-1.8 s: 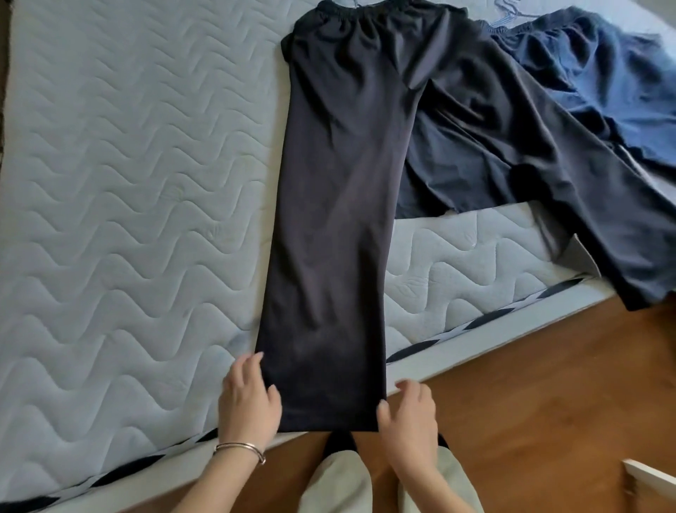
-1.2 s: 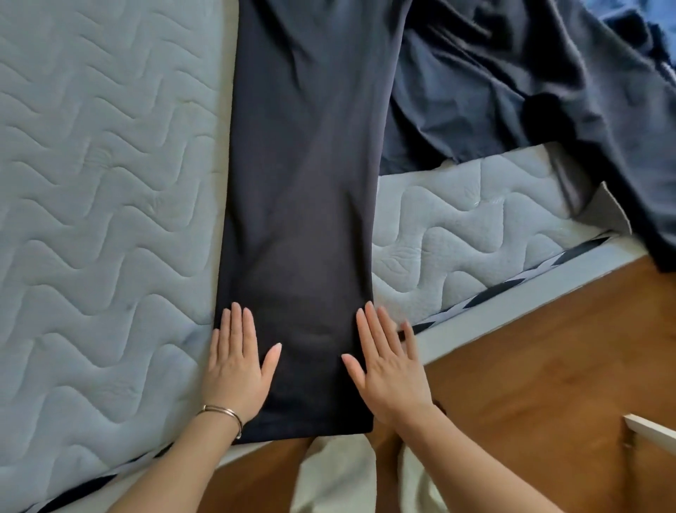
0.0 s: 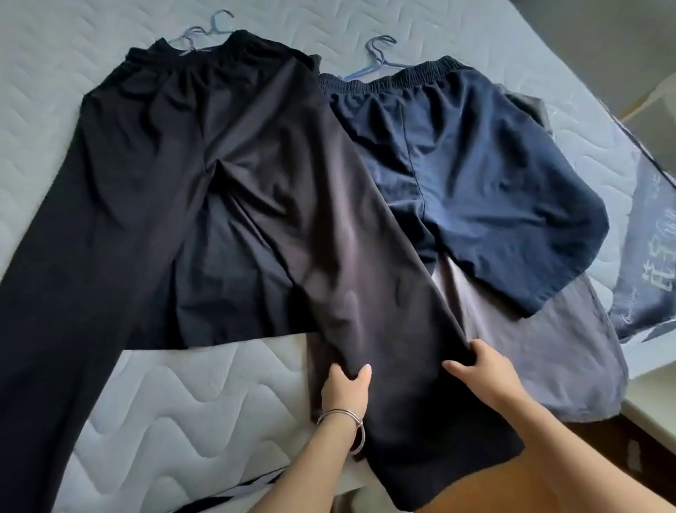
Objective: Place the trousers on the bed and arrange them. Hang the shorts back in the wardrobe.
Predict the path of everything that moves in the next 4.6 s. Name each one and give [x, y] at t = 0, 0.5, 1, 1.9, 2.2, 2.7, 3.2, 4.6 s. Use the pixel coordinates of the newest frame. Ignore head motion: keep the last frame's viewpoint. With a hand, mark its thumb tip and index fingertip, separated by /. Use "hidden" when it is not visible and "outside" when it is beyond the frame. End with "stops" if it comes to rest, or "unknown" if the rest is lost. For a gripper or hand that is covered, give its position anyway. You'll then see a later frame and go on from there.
black trousers: [217, 159] [212, 173] [228, 194] [245, 185] [239, 184] [246, 165] stops
navy shorts: [465, 180] [465, 180] [465, 180] [465, 180] [465, 180] [465, 180] [422, 151] [524, 192]
purple wire hanger: [381, 63] [381, 63] [381, 63] [381, 63] [381, 63] [381, 63] [388, 65] [606, 60]
left hand: [364, 363]/[351, 370] [397, 453]/[378, 456] outside [363, 350]/[337, 308] [341, 309]/[330, 303] [353, 140]/[334, 132] [345, 154]/[330, 142] [431, 131]/[438, 127]
right hand: [443, 361]/[457, 355] [479, 432]/[478, 427] [498, 508]/[505, 511] [411, 383]/[407, 330] [423, 342]/[417, 353] [419, 118]/[413, 117] [390, 56]/[391, 55] [620, 55]/[609, 61]

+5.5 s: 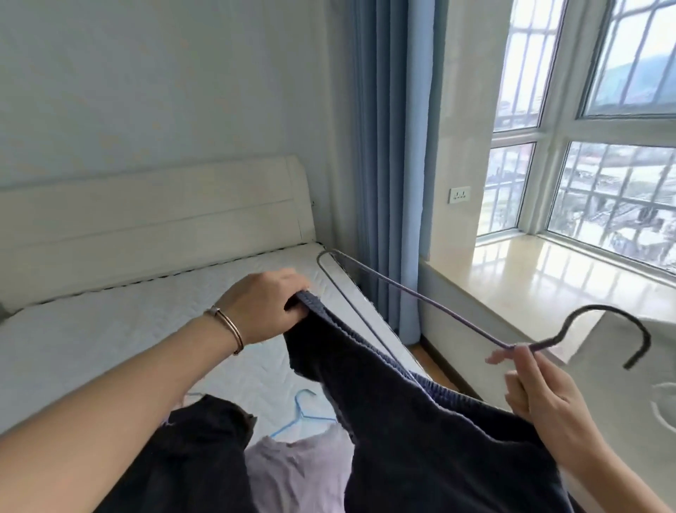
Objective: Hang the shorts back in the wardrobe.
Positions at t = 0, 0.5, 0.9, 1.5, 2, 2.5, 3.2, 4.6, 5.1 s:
navy shorts: [433, 450] outside hidden hidden hidden hidden hidden hidden hidden
purple wire hanger: [496, 344] [266, 399] outside hidden hidden hidden hidden hidden hidden
left hand: [303, 304]/[298, 301] [2, 364]/[6, 348] unknown
right hand: [534, 350]/[483, 356] [261, 387]/[274, 414] outside unknown

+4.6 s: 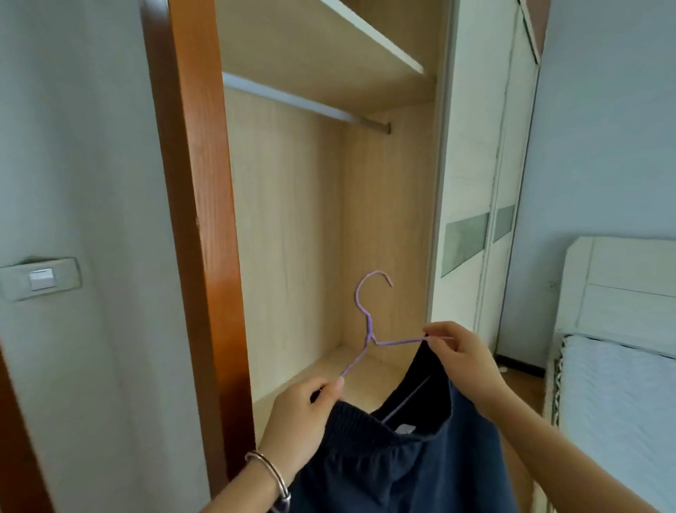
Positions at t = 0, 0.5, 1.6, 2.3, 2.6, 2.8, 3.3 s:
navy shorts: [407, 465] [400, 393] [429, 284] [371, 259] [357, 244] [353, 230] [347, 199]
purple wire hanger: [371, 341] [443, 308] [436, 217] [367, 195] [343, 175] [334, 162] [326, 112]
left hand: [338, 369]/[342, 396] [494, 493]/[447, 403] [392, 236]/[372, 248] [359, 198]/[345, 206] [332, 182]/[326, 192] [315, 170]/[315, 181] [307, 124]/[299, 118]
right hand: [431, 337]/[419, 331] [428, 303]/[415, 311] [429, 202]/[432, 214] [394, 197]/[390, 201] [391, 201]/[390, 206] [380, 185]/[385, 194] [366, 130]/[367, 142]

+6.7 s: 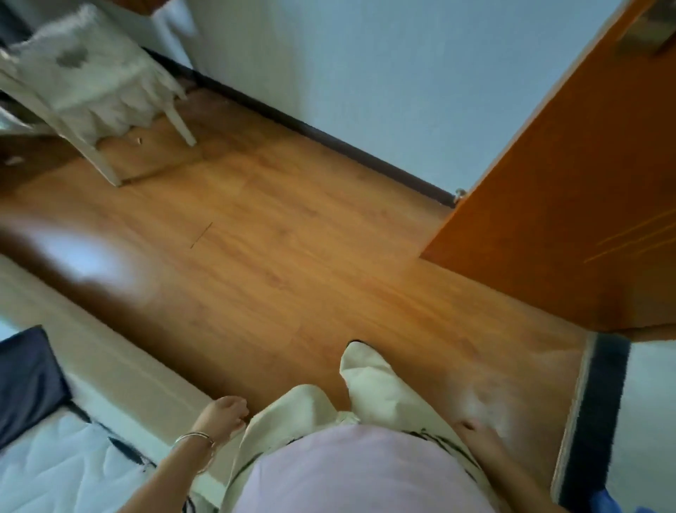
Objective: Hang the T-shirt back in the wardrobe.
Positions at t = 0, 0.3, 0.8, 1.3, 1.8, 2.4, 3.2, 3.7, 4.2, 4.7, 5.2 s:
left hand: [241, 410]/[246, 416] [238, 379]/[242, 377] [164, 351]/[174, 347] [61, 275]/[73, 278] outside outside outside outside outside outside outside
right hand: [450, 427]/[445, 447] [427, 336]/[428, 346] [251, 195]/[252, 203] [172, 150]/[171, 154] outside outside outside outside outside outside outside

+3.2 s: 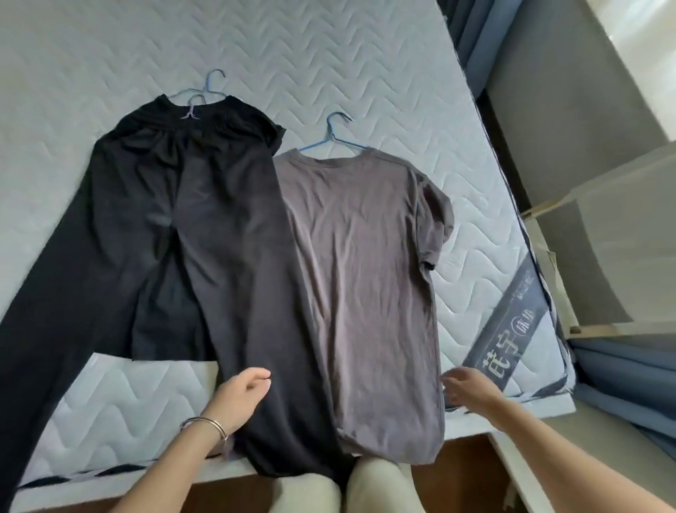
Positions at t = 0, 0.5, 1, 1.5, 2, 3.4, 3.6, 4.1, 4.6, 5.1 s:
grey-mauve T-shirt with cat print: [370, 296] [370, 296] [349, 219] [342, 205] [378, 174] hidden hidden hidden hidden hidden
blue wire hanger: [331, 137] [331, 137] [331, 137] [352, 124] outside hidden hidden hidden hidden hidden
left hand: [268, 382]/[274, 376] [279, 209]/[269, 197] [277, 217]/[268, 204] [272, 211]/[268, 199] [281, 115]/[278, 83] unknown
right hand: [446, 384]/[441, 393] [350, 176]/[350, 170] [330, 142]/[337, 136] [342, 123]/[346, 129] outside/[416, 2] unknown

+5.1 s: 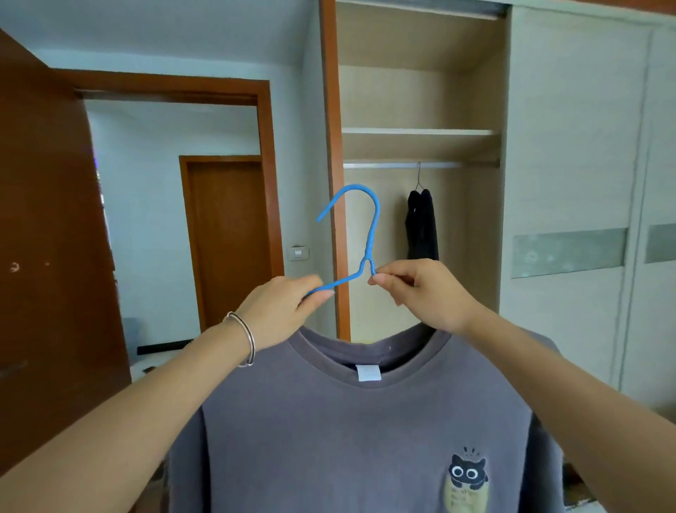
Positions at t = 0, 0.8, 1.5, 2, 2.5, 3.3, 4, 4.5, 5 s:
grey-mauve T-shirt with cat print: [364, 439] [354, 347] [431, 309] [425, 288] [430, 276] [420, 236] [368, 222] [360, 233] [364, 241]
blue wire hanger: [368, 262] [372, 238] [437, 225] [433, 228] [438, 222] [404, 198] [358, 181] [358, 184] [368, 190]
left hand: [331, 291]/[318, 298] [348, 248]/[352, 252] [433, 274]/[439, 267] [433, 268]/[424, 277] [434, 226]/[437, 234] [408, 198]/[412, 202] [361, 186]/[363, 188] [360, 188]/[360, 193] [363, 236]/[358, 231]
right hand: [373, 272]/[372, 284] [414, 267]/[423, 274] [470, 242]/[476, 245] [457, 237]/[463, 239] [457, 233]/[463, 237] [428, 216]/[427, 221] [371, 192]/[369, 198] [362, 195]/[358, 203] [365, 258]/[362, 246]

